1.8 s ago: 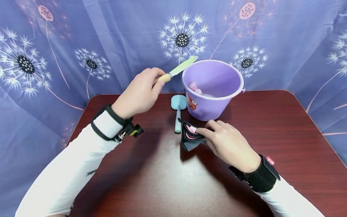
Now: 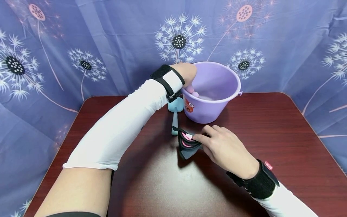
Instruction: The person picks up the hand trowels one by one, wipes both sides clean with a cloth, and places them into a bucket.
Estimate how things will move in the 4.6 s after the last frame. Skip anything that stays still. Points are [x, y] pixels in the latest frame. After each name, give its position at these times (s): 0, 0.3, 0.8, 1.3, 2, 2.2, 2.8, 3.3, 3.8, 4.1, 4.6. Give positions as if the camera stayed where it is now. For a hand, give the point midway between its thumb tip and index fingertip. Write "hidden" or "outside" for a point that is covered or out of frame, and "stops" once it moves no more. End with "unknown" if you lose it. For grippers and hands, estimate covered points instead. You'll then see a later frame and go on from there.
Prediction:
light blue trowel: [176, 113] [176, 113] [176, 113] [176, 113] [176, 113] [176, 113] [174, 113] [168, 111] [156, 110] [155, 114] [168, 131]
folded grey and pink cloth: [189, 143] [189, 143] [189, 143] [189, 142] [191, 140] [190, 140] [191, 141] [190, 141] [191, 138] [191, 135] [188, 135]
left hand: [193, 88] [190, 80] [190, 73] [182, 68] [169, 94] [169, 107] [174, 120] [165, 118] [149, 119] [144, 124] [154, 138]
right hand: [200, 141] [201, 140] [201, 140] [201, 139] [201, 138] [201, 138] [201, 138] [201, 138] [202, 136] [202, 133] [200, 131]

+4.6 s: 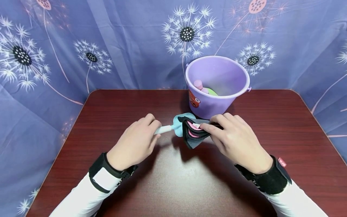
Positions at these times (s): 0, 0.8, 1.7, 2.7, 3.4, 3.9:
light blue trowel: [175, 127] [180, 139] [180, 130] [182, 134] [180, 135] [183, 134]
folded grey and pink cloth: [195, 131] [194, 135] [204, 124] [196, 131] [193, 134] [198, 128]
left hand: [160, 133] [168, 144] [165, 138] [171, 139] stops
right hand: [207, 128] [205, 129] [214, 122] [206, 129] [206, 128] [209, 123]

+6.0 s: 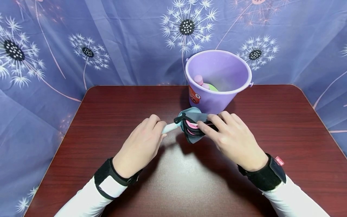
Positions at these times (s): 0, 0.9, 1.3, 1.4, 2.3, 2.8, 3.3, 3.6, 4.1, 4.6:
light blue trowel: [178, 124] [179, 132] [183, 129] [182, 129] [178, 124] [176, 120] [176, 120] [176, 121] [177, 123] [176, 134]
folded grey and pink cloth: [194, 127] [193, 129] [200, 124] [201, 123] [206, 119] [204, 119] [200, 125] [198, 127] [195, 132] [194, 135]
left hand: [166, 130] [172, 136] [171, 135] [170, 135] [163, 131] [163, 127] [164, 127] [164, 128] [166, 130] [170, 139]
right hand: [207, 124] [207, 125] [211, 120] [213, 119] [216, 116] [215, 118] [213, 122] [210, 125] [207, 129] [206, 129]

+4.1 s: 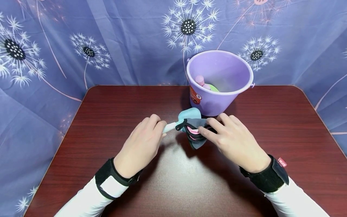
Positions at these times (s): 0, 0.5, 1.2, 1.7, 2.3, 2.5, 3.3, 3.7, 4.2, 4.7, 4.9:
light blue trowel: [178, 124] [177, 135] [184, 132] [182, 128] [181, 125] [181, 126] [180, 129] [179, 131] [179, 130] [182, 129] [183, 127]
folded grey and pink cloth: [196, 133] [195, 135] [200, 128] [205, 124] [203, 125] [199, 128] [193, 134] [192, 134] [193, 131] [197, 128] [199, 126]
left hand: [167, 130] [171, 139] [171, 138] [169, 134] stops
right hand: [208, 129] [207, 130] [214, 122] [219, 119] [217, 121] [212, 125] [205, 130] [205, 131] [205, 127] [209, 123] [211, 122]

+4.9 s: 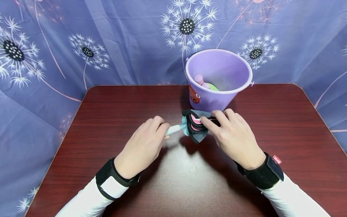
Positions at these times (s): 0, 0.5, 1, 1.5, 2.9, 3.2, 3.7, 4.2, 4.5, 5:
light blue trowel: [182, 127] [175, 123] [168, 118] [170, 121] [179, 130] [176, 131] [178, 126] [177, 125] [176, 124] [175, 121]
folded grey and pink cloth: [198, 125] [207, 118] [209, 116] [206, 117] [194, 129] [192, 131] [200, 124] [204, 120] stops
left hand: [170, 132] [162, 130] [156, 126] [160, 127] [171, 136] [171, 134] [167, 131] [165, 130] [163, 129] [163, 127]
right hand: [210, 121] [217, 116] [219, 115] [216, 116] [204, 126] [205, 128] [211, 120] [212, 117] stops

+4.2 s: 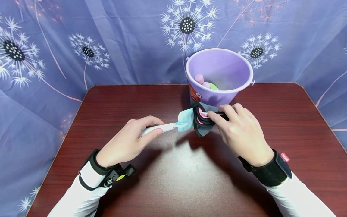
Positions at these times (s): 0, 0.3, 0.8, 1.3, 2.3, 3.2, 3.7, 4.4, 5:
light blue trowel: [177, 125] [176, 123] [175, 121] [177, 123] [179, 125] [177, 125] [175, 122] [173, 118] [175, 118]
folded grey and pink cloth: [204, 119] [206, 117] [206, 118] [201, 123] [193, 129] [203, 121] [206, 117] [205, 118] [201, 123]
left hand: [165, 130] [164, 129] [163, 127] [167, 128] [170, 130] [165, 130] [162, 127] [160, 124] [163, 125]
right hand: [212, 116] [213, 116] [214, 117] [211, 121] [205, 126] [213, 117] [215, 116] [213, 117] [211, 121]

